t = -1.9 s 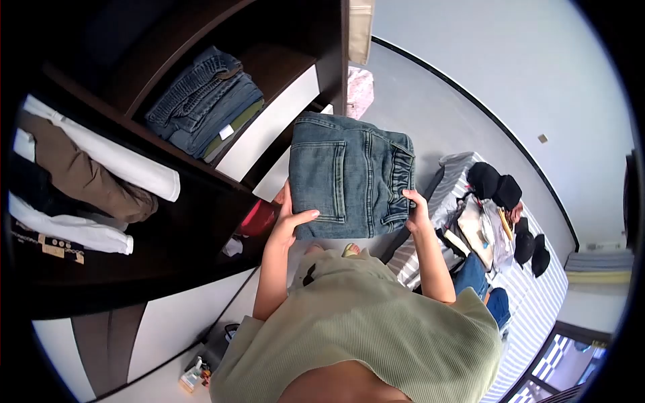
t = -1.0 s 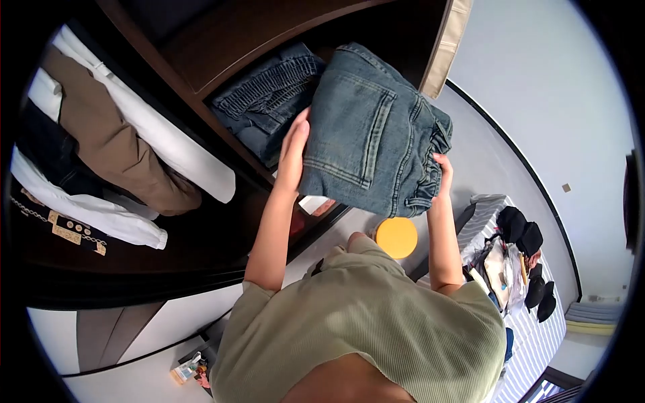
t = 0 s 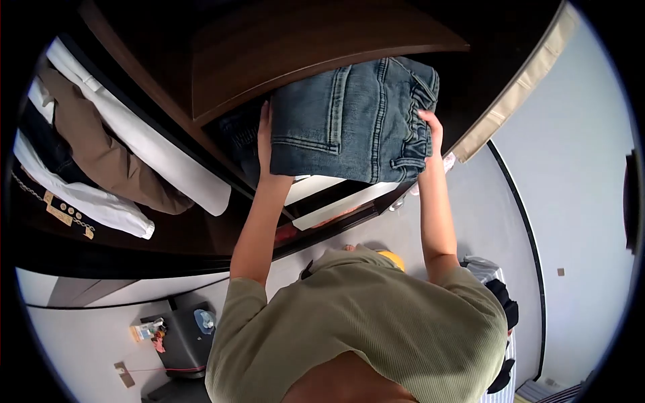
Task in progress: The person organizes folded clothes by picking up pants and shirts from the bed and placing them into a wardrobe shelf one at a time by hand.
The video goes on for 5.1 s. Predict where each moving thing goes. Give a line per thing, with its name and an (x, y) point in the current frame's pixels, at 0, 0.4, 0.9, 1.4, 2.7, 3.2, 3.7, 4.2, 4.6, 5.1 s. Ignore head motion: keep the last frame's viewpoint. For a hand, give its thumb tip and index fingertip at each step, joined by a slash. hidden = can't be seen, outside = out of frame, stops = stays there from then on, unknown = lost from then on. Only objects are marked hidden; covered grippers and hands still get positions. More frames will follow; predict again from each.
folded blue elastic-waist jeans: (353, 121) (331, 113) (335, 111) (318, 116) (300, 103) (301, 103) (302, 100) (297, 93) (288, 84) hidden
stack of folded jeans and green pants: (242, 139) (242, 139) (242, 139) (242, 139) (242, 139) (242, 139) (302, 154) (296, 136) (289, 113) (283, 99)
left hand: (291, 114)/(284, 98) (316, 134)/(288, 107) (329, 132)/(298, 104) (336, 142)/(313, 118) (331, 164)/(327, 131) (317, 184)/(302, 169) (302, 180)/(278, 185) (286, 149)/(279, 153) (275, 124)/(274, 126) (267, 101)/(268, 106)
right hand: (418, 110)/(403, 101) (388, 81)/(374, 77) (397, 71)/(372, 65) (374, 69)/(357, 60) (360, 53)/(344, 55) (375, 78)/(360, 77) (336, 157)/(353, 132) (316, 138)/(343, 112) (300, 115)/(329, 91) (290, 93)/(319, 74)

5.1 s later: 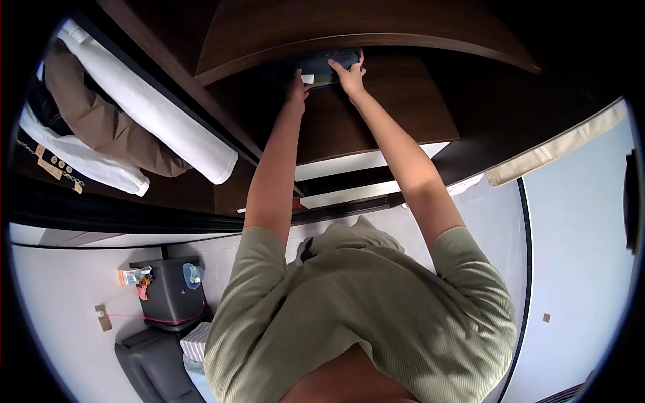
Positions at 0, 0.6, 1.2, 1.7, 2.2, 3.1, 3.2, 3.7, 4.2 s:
left hand: (298, 66)/(298, 72) (299, 61)/(284, 70) (300, 61)/(279, 72) (296, 73)/(292, 47) (308, 69)/(293, 49) (335, 178)/(341, 162) (344, 192)/(352, 177) (386, 286)/(400, 280) (338, 384)/(348, 386)
right hand: (326, 63)/(363, 50) (323, 56)/(360, 44) (326, 57)/(363, 46) (312, 59)/(320, 33) (309, 53)/(312, 29) (358, 181)/(367, 161) (370, 201)/(381, 183) (393, 313)/(408, 306) (328, 390)/(341, 391)

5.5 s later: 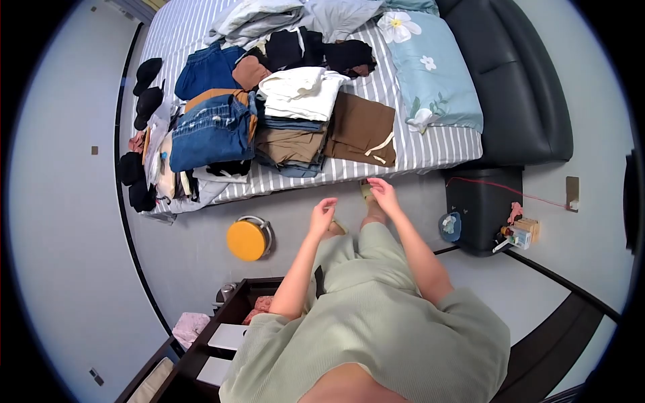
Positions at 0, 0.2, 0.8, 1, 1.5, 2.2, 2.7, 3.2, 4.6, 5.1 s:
folded brown drawstring pants: (360, 129) (360, 129) (360, 129) (357, 128) (365, 135) (376, 149) (320, 175) (226, 275) (211, 385) (218, 395)
left hand: (333, 207)/(336, 198) (345, 185)/(347, 182) (360, 157)/(359, 160) (356, 156)/(356, 162) (357, 160)/(360, 160) (379, 175)/(361, 170) (322, 210)/(298, 202) (246, 303)/(229, 303) (226, 389)/(231, 397) (232, 397)/outside
right hand: (370, 189)/(368, 180) (381, 172)/(379, 164) (384, 114)/(381, 108) (379, 110)/(378, 101) (383, 120)/(384, 115) (407, 145)/(404, 134) (365, 169)/(359, 148) (262, 260)/(244, 235) (186, 373)/(178, 372) (194, 390)/(188, 390)

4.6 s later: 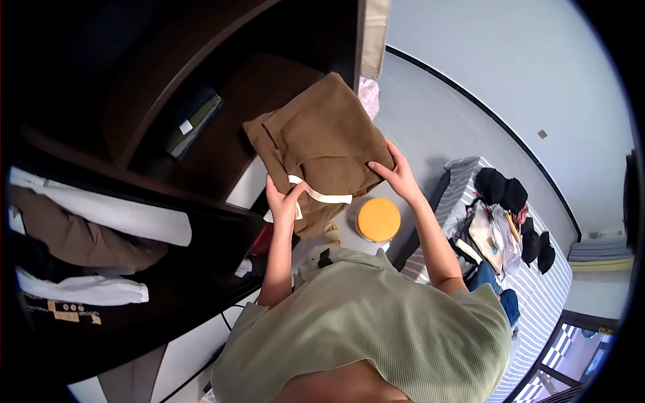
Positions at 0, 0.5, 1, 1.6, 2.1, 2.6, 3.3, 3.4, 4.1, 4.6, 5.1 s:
folded brown drawstring pants: (319, 149) (283, 101) (275, 91) (264, 80) (265, 77) (283, 85) stops
left hand: (304, 183)/(285, 167) (274, 131)/(255, 124) (308, 144)/(287, 111) (281, 121)/(276, 95) (282, 124)/(282, 105) (297, 125)/(287, 105) (381, 185)/(386, 172) (395, 201)/(402, 190) (450, 284)/(459, 283) (427, 320)/(434, 322) (418, 341)/(422, 345)
right hand: (371, 164)/(376, 137) (326, 101)/(330, 83) (323, 86)/(324, 71) (306, 70)/(308, 60) (289, 97)/(287, 79) (310, 123)/(313, 99) (396, 196)/(399, 177) (409, 214)/(413, 197) (446, 301)/(454, 294) (410, 334)/(417, 331) (405, 355)/(411, 353)

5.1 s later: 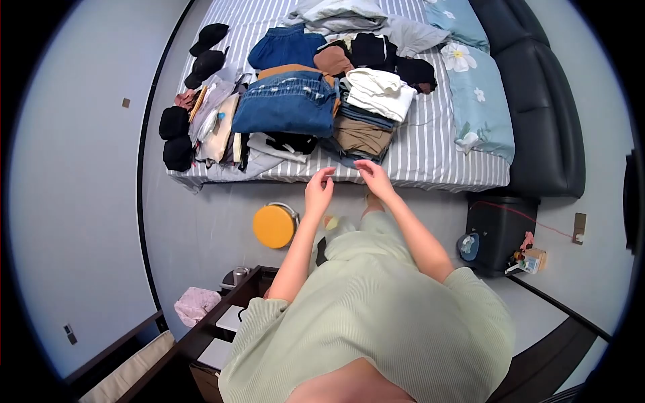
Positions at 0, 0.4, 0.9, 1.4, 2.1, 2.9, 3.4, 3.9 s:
folded white pants: (380, 94) (380, 94) (380, 94) (381, 92) (381, 95) (404, 100) (438, 113) (433, 123)
left hand: (329, 179)/(332, 169) (359, 150)/(362, 141) (367, 79)/(358, 74) (366, 75)/(354, 81) (369, 81)/(361, 79) (393, 95)/(384, 89) (427, 114)/(421, 102) (400, 119)/(401, 116)
right hand: (360, 171)/(355, 163) (389, 146)/(385, 142) (407, 96)/(405, 103) (400, 82)/(405, 86) (394, 89)/(405, 93) (424, 101)/(418, 102) (453, 129)/(453, 126) (424, 128)/(424, 122)

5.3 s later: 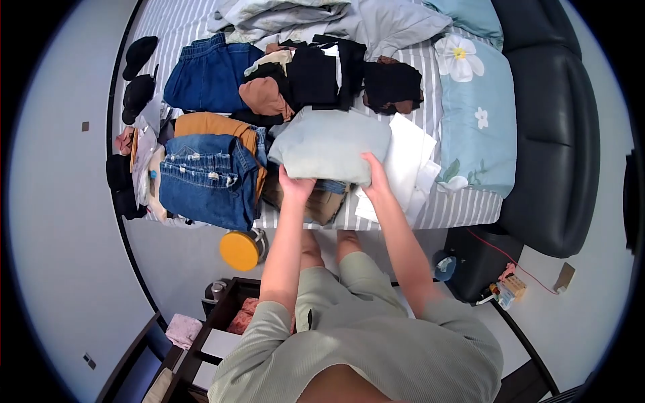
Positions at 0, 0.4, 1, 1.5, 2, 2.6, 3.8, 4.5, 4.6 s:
folded pale blue jeans: (331, 146) (343, 170) (348, 195) (325, 221) (232, 295) (193, 363) (198, 399) outside outside
left hand: (282, 162)/(297, 149) (289, 161)/(304, 158) (306, 222)/(299, 186) (292, 264)/(278, 216) (238, 338)/(208, 310) (221, 384)/(199, 373) (222, 400)/outside outside outside
right hand: (362, 154)/(358, 151) (379, 190)/(374, 186) (388, 215)/(382, 208) (373, 213)/(365, 207) (277, 285)/(273, 256) (214, 362)/(193, 339) (182, 388)/(179, 384) outside outside

